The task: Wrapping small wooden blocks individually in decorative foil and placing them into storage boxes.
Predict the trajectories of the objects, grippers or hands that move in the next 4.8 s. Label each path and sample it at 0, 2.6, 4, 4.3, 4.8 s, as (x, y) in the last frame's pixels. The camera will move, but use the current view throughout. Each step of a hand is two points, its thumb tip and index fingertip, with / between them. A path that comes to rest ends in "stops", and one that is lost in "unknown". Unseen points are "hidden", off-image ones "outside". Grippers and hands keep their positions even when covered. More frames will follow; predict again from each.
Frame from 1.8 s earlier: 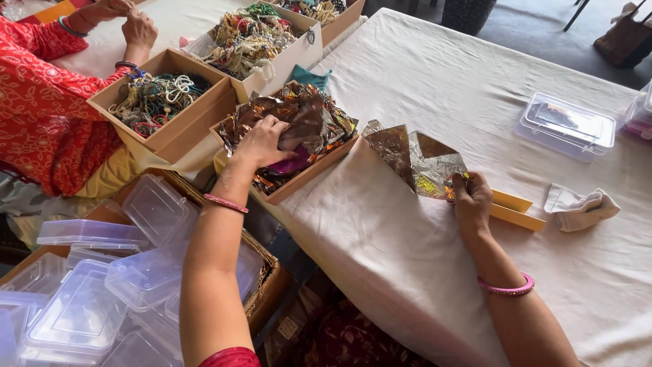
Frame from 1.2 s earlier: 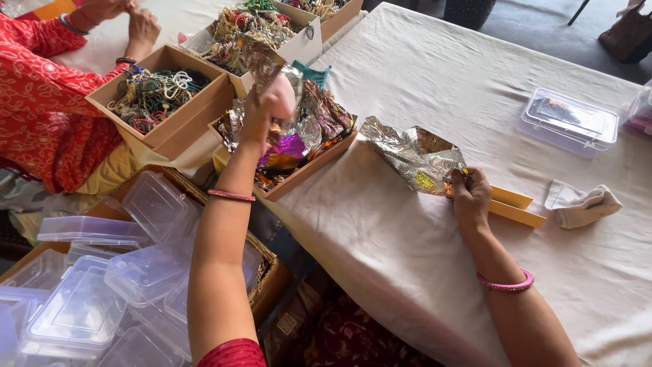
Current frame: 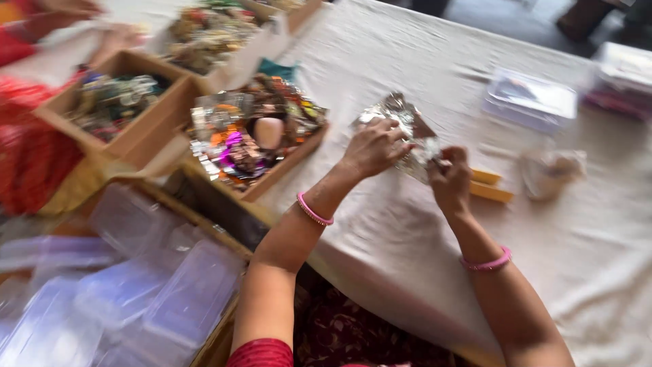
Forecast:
silver and orange foil sheet: (399, 127) (423, 129) (406, 128) stops
left hand: (412, 147)/(403, 136) (466, 175)/(453, 137) (443, 166)/(429, 137) (440, 163)/(432, 134) (445, 163)/(442, 140)

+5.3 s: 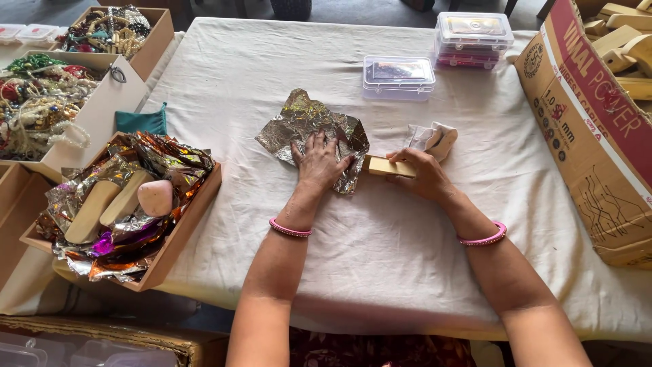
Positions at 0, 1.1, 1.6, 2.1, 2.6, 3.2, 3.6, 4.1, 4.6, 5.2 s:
silver and orange foil sheet: (311, 133) (358, 164) (369, 167) (368, 189) (376, 187) (368, 169) (374, 164) (376, 147) stops
small wooden block: (390, 167) (398, 148) (390, 156) (382, 169) (381, 176) (376, 182) (376, 185) (378, 181) (384, 176) hidden
left hand: (354, 156)/(336, 137) (392, 196)/(396, 166) (367, 206)/(365, 150) (373, 183)/(372, 157) (373, 180)/(371, 163) (365, 183)/(363, 168) (370, 178)/(363, 167) (375, 188)/(378, 173) (374, 182)/(379, 173) (372, 167)/(369, 166)
right hand: (386, 179)/(391, 162) (395, 164)/(415, 151) (386, 172)/(401, 152) (391, 187)/(390, 148) (389, 202)/(384, 148) (382, 200)/(385, 174) (383, 201)/(387, 175) (397, 213)/(395, 192) (400, 189)/(405, 180) (405, 168)/(408, 166)

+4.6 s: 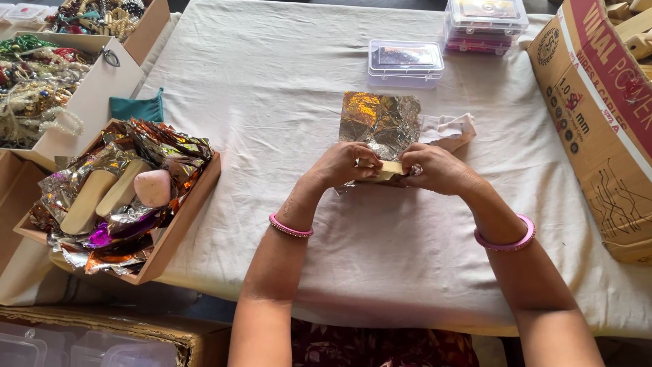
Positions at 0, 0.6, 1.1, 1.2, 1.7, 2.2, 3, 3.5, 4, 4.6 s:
silver and orange foil sheet: (379, 133) (379, 136) (377, 137) (376, 139) (376, 139) (379, 133) (376, 137) (372, 131) (385, 148) (378, 140)
left hand: (376, 175)/(381, 166) (374, 159)/(371, 158) (374, 162)/(371, 157) (374, 162)/(371, 158) (375, 161)/(371, 157) (378, 158)/(369, 157) (358, 144)/(343, 143) (384, 187)/(382, 165) (375, 188)/(382, 162) (377, 168)/(379, 155)
right hand: (403, 182)/(408, 173) (408, 161)/(411, 159) (408, 163)/(416, 163) (408, 164)/(416, 162) (411, 161)/(416, 159) (391, 169)/(391, 166) (380, 179)/(380, 156) (385, 179)/(390, 156) (394, 173)/(398, 157) (396, 173)/(392, 160)

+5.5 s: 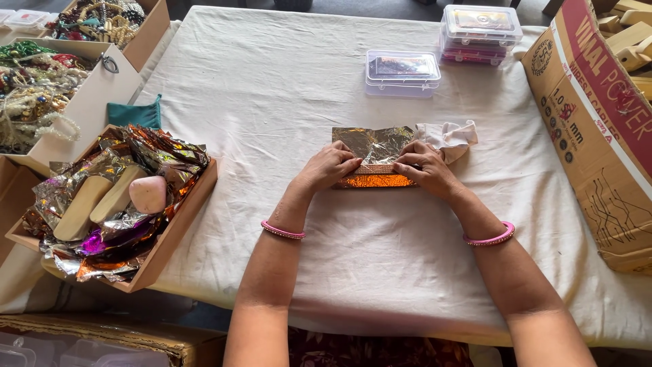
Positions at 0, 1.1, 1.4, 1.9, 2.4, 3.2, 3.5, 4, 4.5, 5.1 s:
left hand: (362, 161)/(357, 163) (375, 170)/(372, 162) (377, 175)/(372, 163) (380, 183)/(369, 147) (373, 156)/(364, 150) (369, 176)/(367, 151) (373, 161)/(381, 152) (371, 158)/(378, 140) (370, 164)/(375, 149) (371, 157)/(375, 145)
right hand: (396, 167)/(393, 166) (396, 156)/(382, 136) (385, 180)/(386, 154) (388, 176)/(388, 158) (391, 160)/(388, 148) (391, 168)/(391, 154) (396, 156)/(394, 142) (393, 160)/(391, 142) (392, 165)/(388, 148) (390, 161)/(387, 151)

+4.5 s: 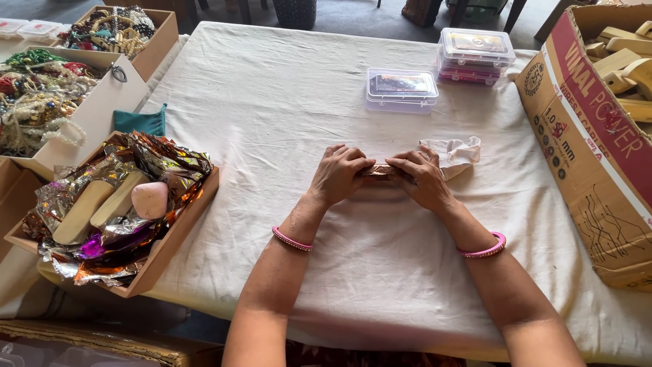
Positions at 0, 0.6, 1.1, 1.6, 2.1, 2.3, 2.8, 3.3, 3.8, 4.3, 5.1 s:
silver and orange foil sheet: (379, 171) (377, 169) (396, 171) (399, 174) (401, 180) (396, 177) (401, 170) (385, 169) (383, 173) (394, 163) (393, 132)
clear plastic storage box: (401, 90) (401, 90) (401, 90) (405, 93) (398, 129) (397, 134) (397, 134) (397, 134) (397, 134) (399, 132) (402, 129)
left hand: (369, 175)/(373, 161) (369, 169)/(373, 157) (374, 165)/(377, 156) (377, 165)/(382, 160) (382, 172)/(383, 166) (382, 171)/(382, 164) (387, 169)/(386, 163) (379, 163)/(380, 160) (382, 165)/(380, 163) (369, 153)/(367, 149) (381, 159)/(371, 142)
right hand: (390, 176)/(386, 160) (388, 172)/(386, 163) (418, 124)/(417, 118) (413, 106)/(417, 94) (403, 139)/(398, 126) (406, 172)/(396, 152) (397, 176)/(396, 162) (392, 178)/(392, 160) (391, 186)/(384, 158) (410, 179)/(408, 152) (409, 148)/(404, 126)

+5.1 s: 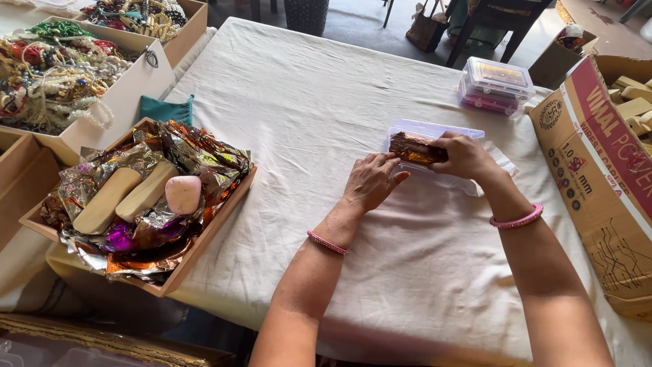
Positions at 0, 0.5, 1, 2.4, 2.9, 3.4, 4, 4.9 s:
clear plastic storage box: (433, 149) (429, 147) (423, 149) (425, 152) (423, 150) (428, 97) (434, 72) (431, 70)
left hand: (408, 176)/(397, 158) (413, 180)/(401, 151) (419, 163)/(397, 156) (407, 176)/(408, 158) (415, 183)/(413, 161) (449, 243)/(454, 203) (449, 249)/(452, 209) (446, 243)/(451, 204)
right hand: (432, 167)/(429, 145) (430, 164)/(426, 149) (438, 167)/(437, 174) (441, 182)/(448, 165) (435, 176)/(435, 160) (431, 109)/(442, 107) (441, 84)/(446, 77) (446, 83)/(446, 75)

